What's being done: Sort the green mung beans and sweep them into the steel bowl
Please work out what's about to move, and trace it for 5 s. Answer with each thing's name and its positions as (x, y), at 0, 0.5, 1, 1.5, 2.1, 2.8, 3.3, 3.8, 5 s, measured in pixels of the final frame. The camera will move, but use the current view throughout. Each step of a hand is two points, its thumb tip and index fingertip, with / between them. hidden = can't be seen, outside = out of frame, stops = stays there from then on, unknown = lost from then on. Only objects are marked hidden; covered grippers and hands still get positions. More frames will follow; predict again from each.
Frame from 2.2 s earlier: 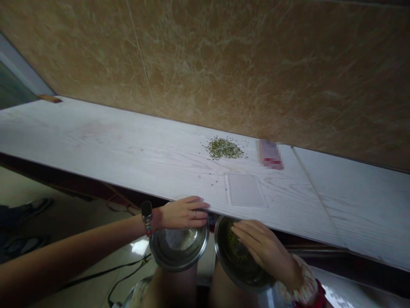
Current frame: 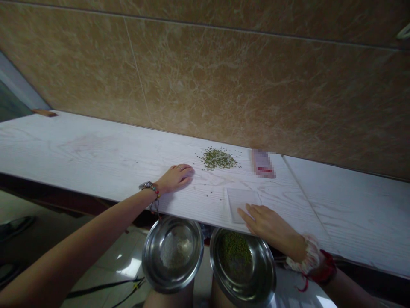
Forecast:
translucent plastic scraper card: (243, 204) (233, 192) (227, 196) (230, 196) (230, 192) (225, 192) (223, 190) (220, 184) (211, 193)
right hand: (250, 217)/(238, 211) (246, 194)/(232, 191) (243, 197)/(229, 198) (250, 199)/(234, 197) (246, 193)/(234, 191) (243, 193)/(229, 193) (236, 192)/(225, 192) (236, 189)/(226, 186) (223, 193)/(213, 196)

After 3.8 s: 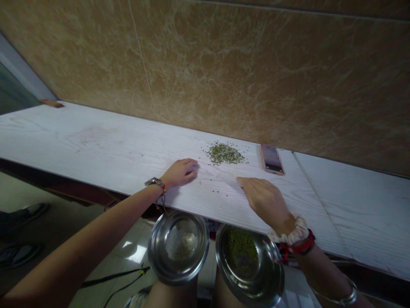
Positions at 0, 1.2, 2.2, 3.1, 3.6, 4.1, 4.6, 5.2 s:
translucent plastic scraper card: (229, 180) (220, 189) (225, 192) (231, 194) (242, 186) (246, 173) (245, 174) (243, 177)
left hand: (194, 172)/(197, 167) (195, 173)/(199, 167) (195, 172)/(198, 167) (195, 172)/(199, 167) (195, 172)/(198, 166) (199, 180)/(207, 172) (201, 188)/(212, 181) (202, 199)/(216, 190)
right hand: (246, 186)/(235, 182) (232, 190)/(221, 192) (241, 190)/(229, 192) (246, 191)/(233, 194) (261, 194)/(245, 192) (257, 180)/(245, 173) (258, 184)/(242, 179) (256, 186)/(240, 181)

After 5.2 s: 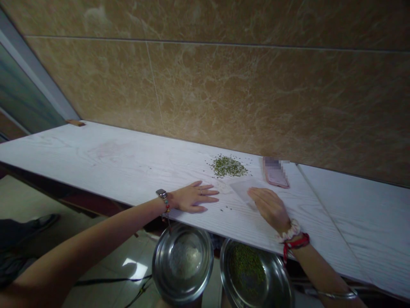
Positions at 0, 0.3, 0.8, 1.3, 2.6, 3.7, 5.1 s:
translucent plastic scraper card: (244, 191) (241, 191) (232, 193) (241, 186) (241, 185) (231, 207) (240, 223)
left hand: (205, 212)/(219, 203) (206, 212)/(219, 203) (206, 211)/(218, 202) (206, 212)/(219, 202) (191, 180)/(189, 171) (195, 185)/(197, 176) (197, 196)/(198, 183)
right hand: (258, 200)/(242, 195) (261, 198)/(246, 192) (247, 205)/(235, 199) (254, 195)/(242, 189) (258, 193)/(249, 186) (245, 206)/(233, 206) (255, 217)/(242, 222)

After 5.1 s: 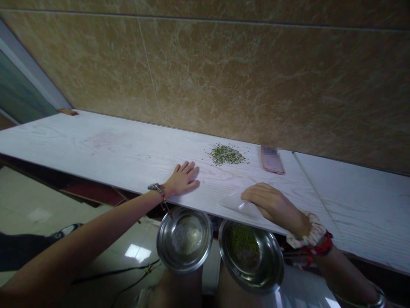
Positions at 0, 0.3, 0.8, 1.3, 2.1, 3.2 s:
translucent plastic scraper card: (238, 203) (243, 202) (242, 206) (248, 219) (256, 181) (231, 169)
left hand: (197, 182)/(198, 170) (197, 183)/(200, 173) (198, 184)/(203, 177) stops
right hand: (251, 197)/(240, 202) (259, 196)/(246, 200) (255, 202)/(241, 204) (268, 217)/(256, 224) (268, 181)/(258, 177) (239, 168)/(231, 167)

